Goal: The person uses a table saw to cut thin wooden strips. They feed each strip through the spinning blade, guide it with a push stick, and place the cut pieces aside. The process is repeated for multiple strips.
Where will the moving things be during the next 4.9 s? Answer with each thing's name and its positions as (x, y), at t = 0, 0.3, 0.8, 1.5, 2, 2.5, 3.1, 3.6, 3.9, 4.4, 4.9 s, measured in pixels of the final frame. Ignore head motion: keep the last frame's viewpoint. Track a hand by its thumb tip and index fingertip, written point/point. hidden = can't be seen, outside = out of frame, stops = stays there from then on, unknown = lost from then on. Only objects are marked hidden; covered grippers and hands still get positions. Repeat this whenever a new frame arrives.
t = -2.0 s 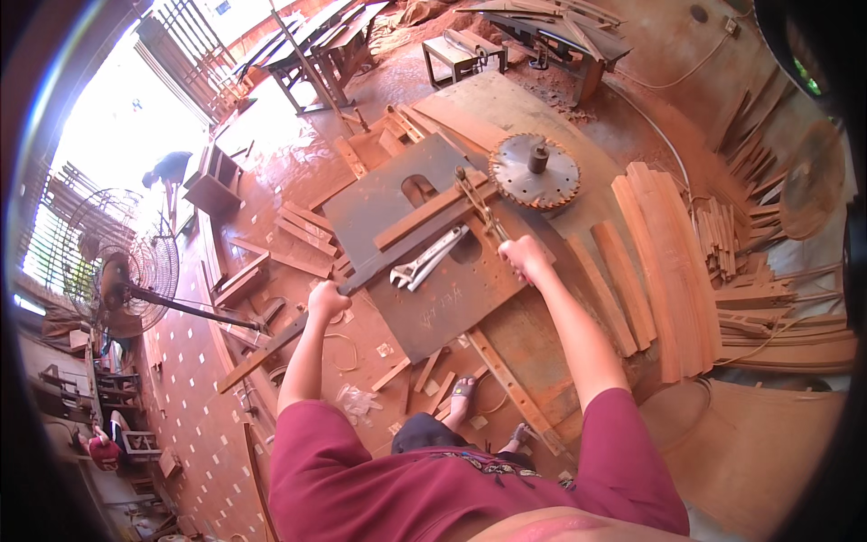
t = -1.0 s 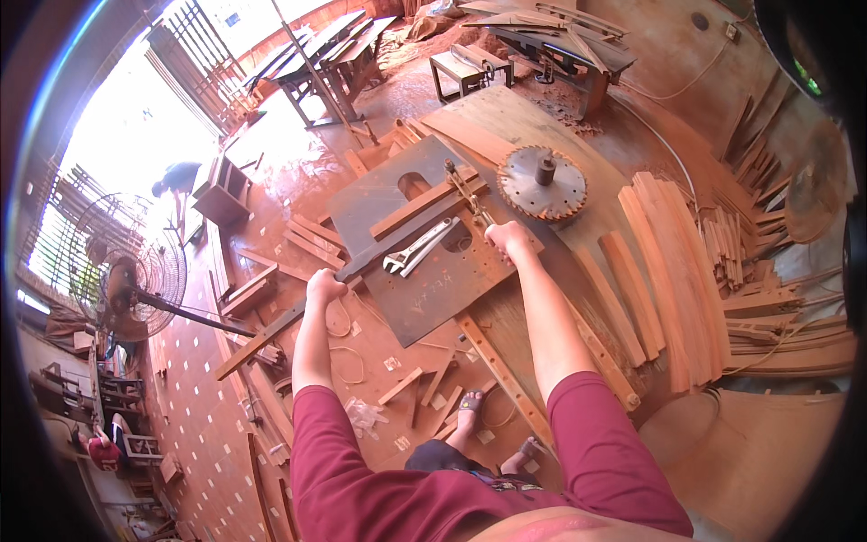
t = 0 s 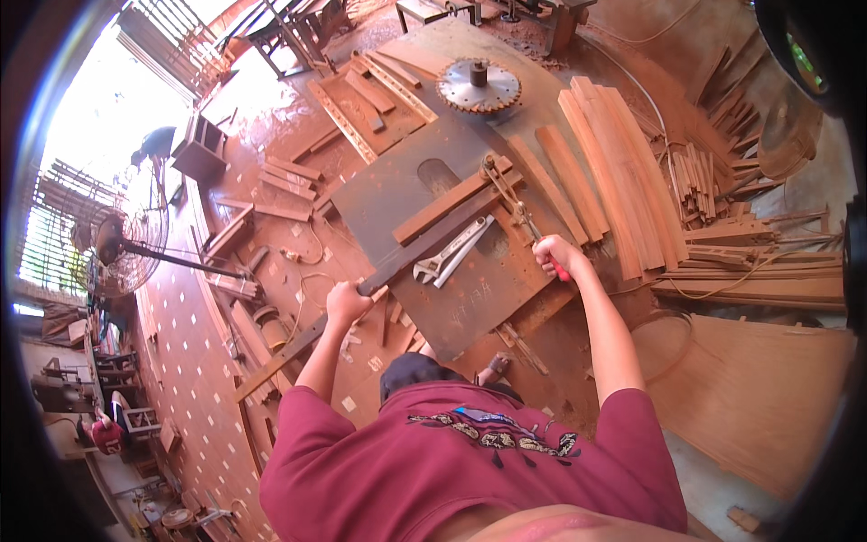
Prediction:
metal sliding saw table with fence bar and clamp: (440, 237) (432, 239) (398, 186) (376, 147) (378, 140) (396, 173) (427, 202) (426, 208) (419, 203) (391, 165) (376, 145)
short reddish wooden strip: (451, 199) (446, 201) (403, 150) (380, 113) (377, 107) (401, 139) (429, 159) (435, 172) (428, 168) (395, 131) (375, 112)
left hand: (367, 301)/(360, 294) (359, 302)/(353, 298) (328, 250)/(322, 248) (309, 202)/(306, 200) (305, 194)/(301, 194) (330, 229)/(325, 229) (358, 253)/(354, 253) (362, 263)/(357, 263) (354, 263)/(350, 260) (324, 220)/(322, 218) (309, 200)/(308, 199)
right hand: (541, 256)/(545, 255) (536, 249)/(536, 252) (488, 181)/(492, 186) (451, 133)/(458, 140) (439, 134)/(447, 140) (486, 177)/(493, 182) (520, 201)/(525, 205) (524, 216)/(528, 219) (515, 214)/(519, 218) (469, 165)/(472, 169) (444, 135)/(448, 144)

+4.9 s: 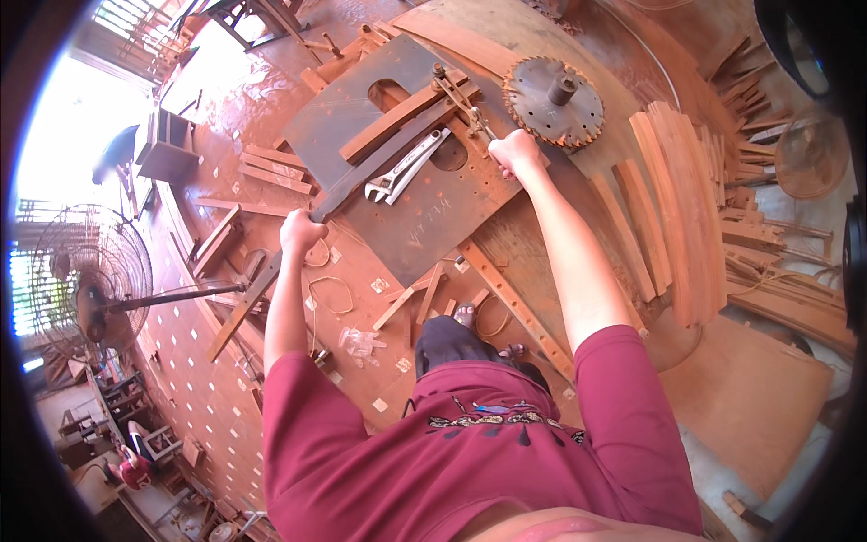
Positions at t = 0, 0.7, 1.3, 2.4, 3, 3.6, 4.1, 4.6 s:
metal sliding saw table with fence bar and clamp: (405, 159) (427, 197) (491, 245) (490, 250) (498, 247) (502, 263) (499, 242) (464, 193)
short reddish wooden strip: (401, 112) (430, 150) (498, 202) (495, 206) (503, 203) (513, 216) (511, 197) (466, 144)
left hand: (320, 232)/(316, 227) (349, 262)/(342, 258) (412, 308)/(401, 305) unknown
right hand: (499, 151)/(503, 161) (529, 191)/(533, 199) (588, 250)/(591, 255) (583, 244)/(586, 250) (593, 253)/(596, 259) (606, 271)/(608, 274) (605, 249)/(607, 255) (572, 189)/(576, 196)

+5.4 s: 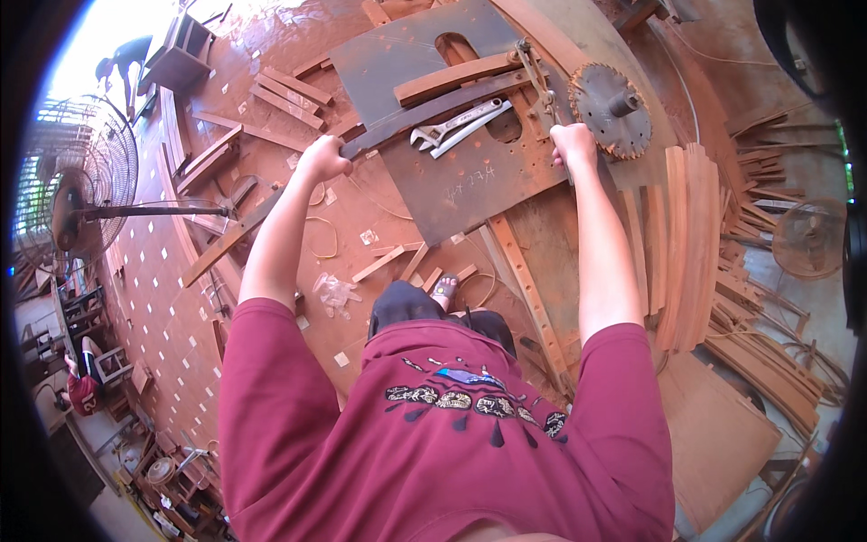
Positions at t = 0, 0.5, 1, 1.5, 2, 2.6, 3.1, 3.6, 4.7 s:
metal sliding saw table with fence bar and clamp: (454, 119) (453, 129) (487, 196) (515, 256) (509, 250) (485, 216) (464, 182) (446, 156) (466, 186)
short reddish wooden strip: (458, 75) (462, 87) (504, 150) (543, 211) (517, 201) (503, 174) (474, 141) (450, 111) (474, 144)
left hand: (346, 172)/(340, 163) (355, 172)/(351, 164) (394, 240)/(389, 232) (432, 306)/(425, 298) (425, 287)/(420, 280) (399, 255)/(394, 248) (368, 228)/(364, 221) (340, 203)/(335, 197) (370, 224)/(364, 208)
right hand: (558, 137)/(556, 148) (558, 144)/(564, 142) (595, 220)/(598, 213) (620, 284)/(623, 270) (616, 264)/(621, 257) (590, 234)/(599, 227) (559, 204)/(559, 214) (543, 172)/(545, 187) (561, 203)/(561, 211)

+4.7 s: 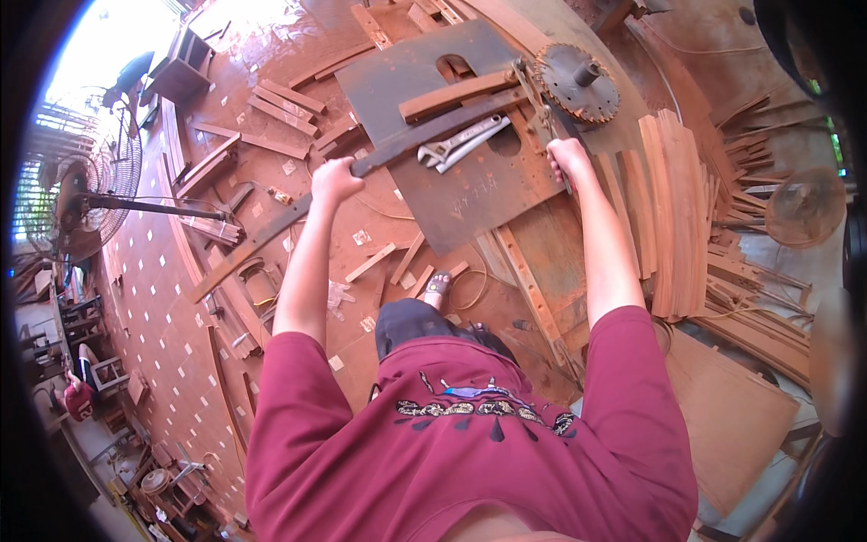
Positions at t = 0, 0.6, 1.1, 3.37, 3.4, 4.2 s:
metal sliding saw table with fence bar and clamp: (454, 133) (462, 167) (474, 187) (422, 75) (421, 75) (434, 88)
short reddish wooden strip: (459, 91) (470, 128) (489, 157) (431, 38) (431, 38) (437, 50)
left hand: (357, 179)/(351, 165) (490, 143)/(468, 115) (509, 168)/(491, 153) (304, 108)/(298, 132) (304, 108)/(298, 132) (318, 111)/(306, 130)
right hand: (552, 147)/(553, 156) (579, 170)/(587, 204) (592, 201)/(594, 218) (529, 58)/(532, 102) (530, 57)/(532, 102) (540, 70)/(537, 111)

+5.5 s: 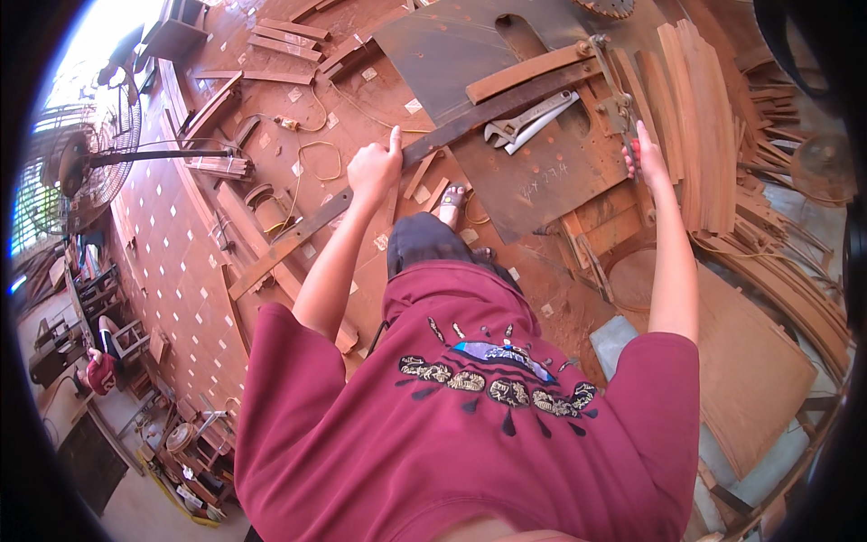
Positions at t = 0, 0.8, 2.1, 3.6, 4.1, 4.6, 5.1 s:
metal sliding saw table with fence bar and clamp: (508, 106) (511, 102) (472, 65) (427, 8) (462, 46) (499, 75) (516, 88)
short reddish wooden strip: (530, 68) (530, 65) (474, 20) outside (469, 4) (506, 33) (511, 52)
left hand: (397, 129)/(385, 161) (402, 127)/(393, 149) (340, 95)/(333, 115) (307, 49)/(306, 68) (324, 89)/(321, 111) (368, 118)/(362, 138) (396, 112)/(386, 132)
right hand: (637, 119)/(627, 151) (630, 115)/(620, 144) (588, 66)/(584, 92) (553, 2)/(549, 29) (595, 50)/(589, 79) (618, 82)/(608, 100) (632, 98)/(622, 116)

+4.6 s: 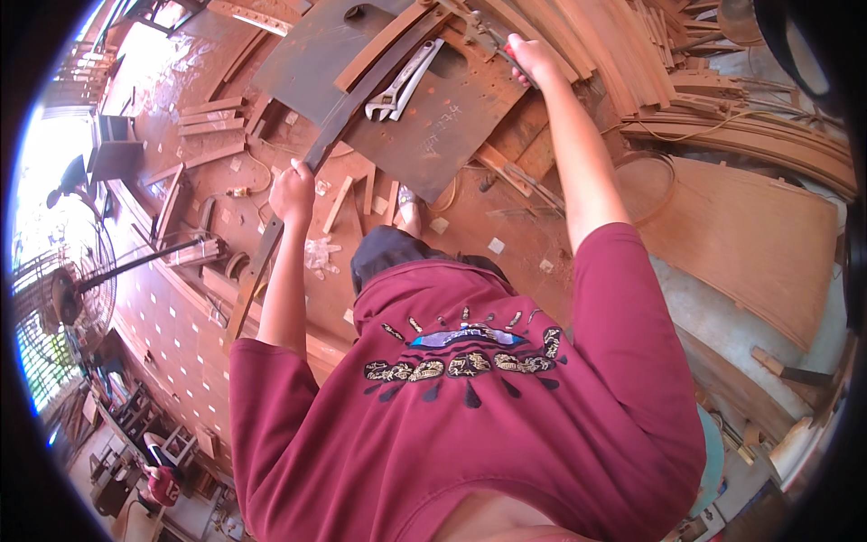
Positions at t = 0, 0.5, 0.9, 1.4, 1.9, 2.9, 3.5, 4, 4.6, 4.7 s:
metal sliding saw table with fence bar and clamp: (393, 79) (415, 84) (404, 99) (361, 82) (331, 75) (317, 48) (359, 69) (404, 98) (411, 101) (407, 105)
short reddish wooden strip: (383, 39) (399, 53) (403, 61) (356, 42) (325, 35) (306, 14) (348, 31) (402, 53) stops
left hand: (295, 161)/(299, 180) (318, 147)/(319, 168) (316, 161)/(317, 178) (269, 160)/(274, 177) (242, 156)/(248, 174) (231, 123)/(236, 141) (265, 144)/(270, 163) (330, 156)/(316, 154) (403, 98)/(377, 69) (403, 96)/(378, 71)
right hand: (508, 38)/(508, 58) (532, 47)/(531, 68) (530, 61)/(528, 85) (486, 41)/(487, 67) (455, 25)/(461, 52) outside/(427, 17) (475, 17)/(478, 43) (532, 58)/(531, 84) (537, 69)/(536, 93) (537, 71)/(534, 95)

